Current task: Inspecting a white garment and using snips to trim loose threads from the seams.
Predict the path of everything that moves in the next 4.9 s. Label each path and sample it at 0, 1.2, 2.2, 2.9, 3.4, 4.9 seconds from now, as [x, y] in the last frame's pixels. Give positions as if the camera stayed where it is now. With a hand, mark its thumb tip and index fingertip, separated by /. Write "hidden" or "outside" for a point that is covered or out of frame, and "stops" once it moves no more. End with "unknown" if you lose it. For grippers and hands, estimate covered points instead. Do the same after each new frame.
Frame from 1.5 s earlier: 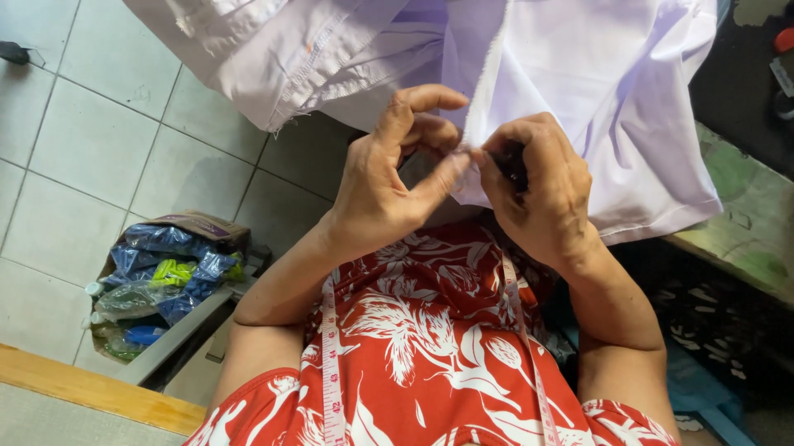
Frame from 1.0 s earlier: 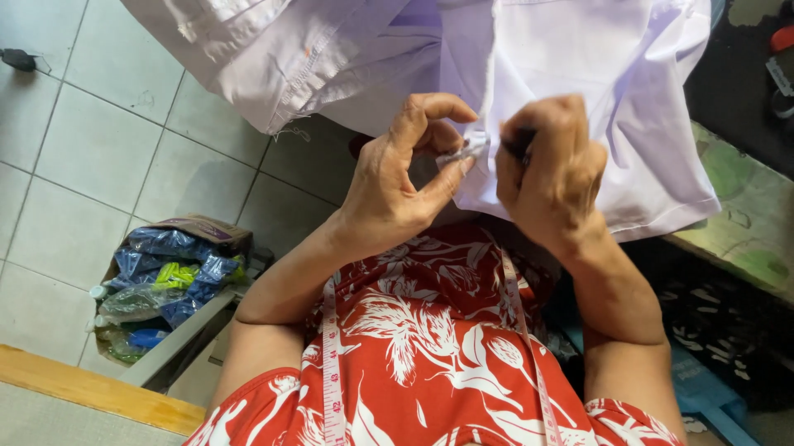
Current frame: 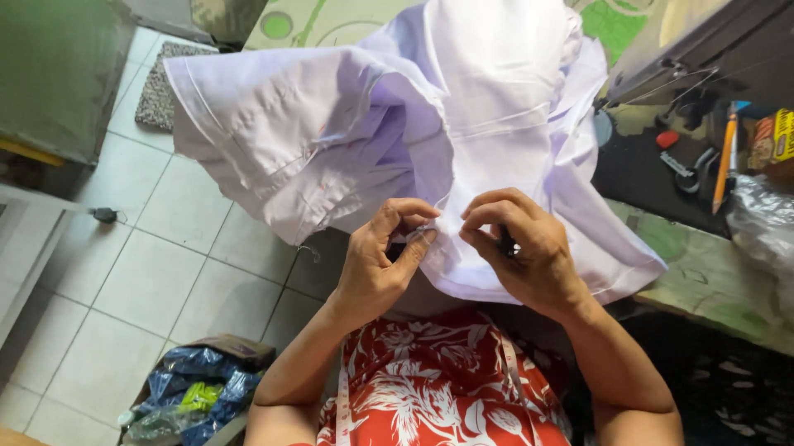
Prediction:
white garment: [428, 155] [436, 161] [433, 167] stops
black thread snips: [506, 242] [494, 243] hidden [477, 251] [484, 196] [548, 218]
left hand: [430, 231]/[437, 214] [440, 227]/[443, 211] [437, 225]/[436, 212] [405, 235]/[399, 221] [413, 232]/[404, 223] [430, 222]/[426, 207]
right hand: [466, 228]/[465, 228] [459, 223]/[460, 223] [450, 237]/[446, 233] [462, 224]/[446, 205] [450, 182]/[451, 174] [502, 213]/[513, 208]

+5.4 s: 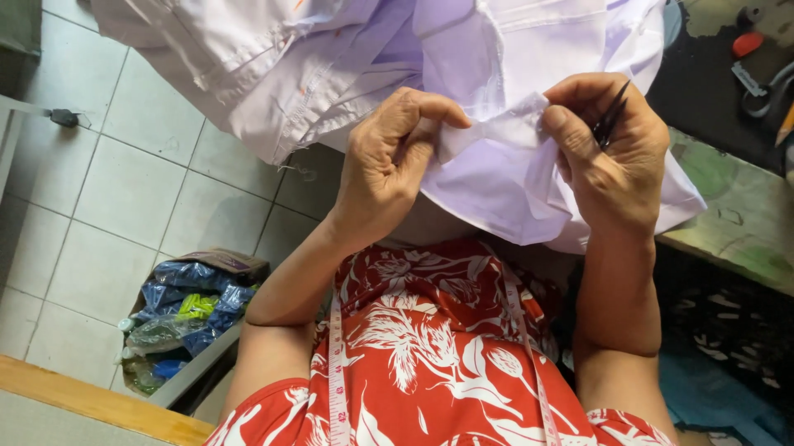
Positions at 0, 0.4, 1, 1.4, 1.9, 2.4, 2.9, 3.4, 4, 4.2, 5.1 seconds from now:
white garment: [459, 68] [464, 51] [492, 27] [496, 41] [483, 68] [477, 70] [514, 65] [515, 32] [519, 52] [512, 46] [527, 47]
black thread snips: [609, 119] [631, 132] [613, 118] [583, 153] [599, 253] [621, 238] [660, 117] [657, 140] [608, 185] [604, 191] [628, 191]
left hand: [441, 126]/[457, 121] [519, 131]/[516, 117] [499, 95]/[524, 89] [479, 49]/[489, 43] [458, 121]/[475, 124] [545, 191]/[558, 156] [509, 44]/[539, 22] [498, 51]/[520, 62] [526, 91]/[513, 87] [543, 117]/[522, 112] [514, 87]/[525, 74]
right hand: [548, 109]/[557, 99] [548, 129]/[567, 113] [555, 124]/[562, 114] [542, 162]/[551, 149] [562, 224]/[568, 222] [603, 215]/[592, 192] [610, 105]/[606, 104] [605, 131]/[614, 122] [565, 157]/[577, 148] [568, 162]/[575, 153] [593, 157]/[600, 155]

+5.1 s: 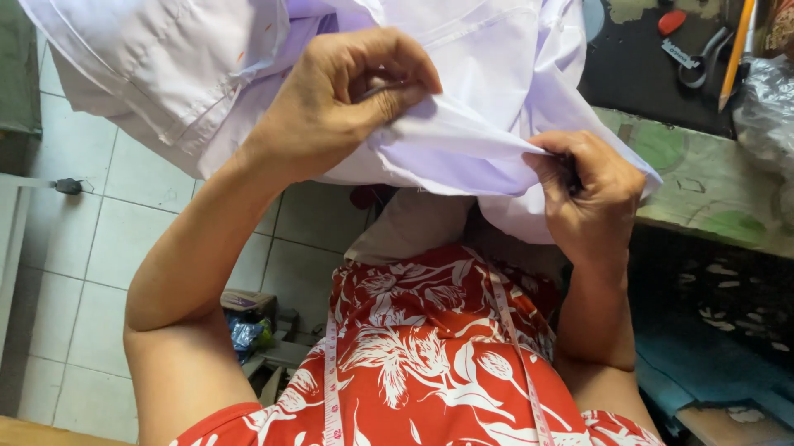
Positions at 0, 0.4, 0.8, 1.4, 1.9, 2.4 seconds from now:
white garment: [440, 59] [409, 50] [396, 63] [400, 71] [401, 68] [386, 78]
black thread snips: [569, 175] [603, 185] [587, 193] [590, 210] [592, 198] [587, 222]
left hand: [429, 98]/[434, 85] [409, 130]/[403, 99] [395, 146]/[407, 128] [386, 126]/[380, 130] [387, 147]/[391, 135] [373, 149]/[386, 156]
right hand: [532, 148]/[537, 146] [558, 156]/[563, 156] [545, 167]/[549, 167] [547, 179]/[552, 181] [545, 176]/[552, 177] [546, 182]/[548, 185]

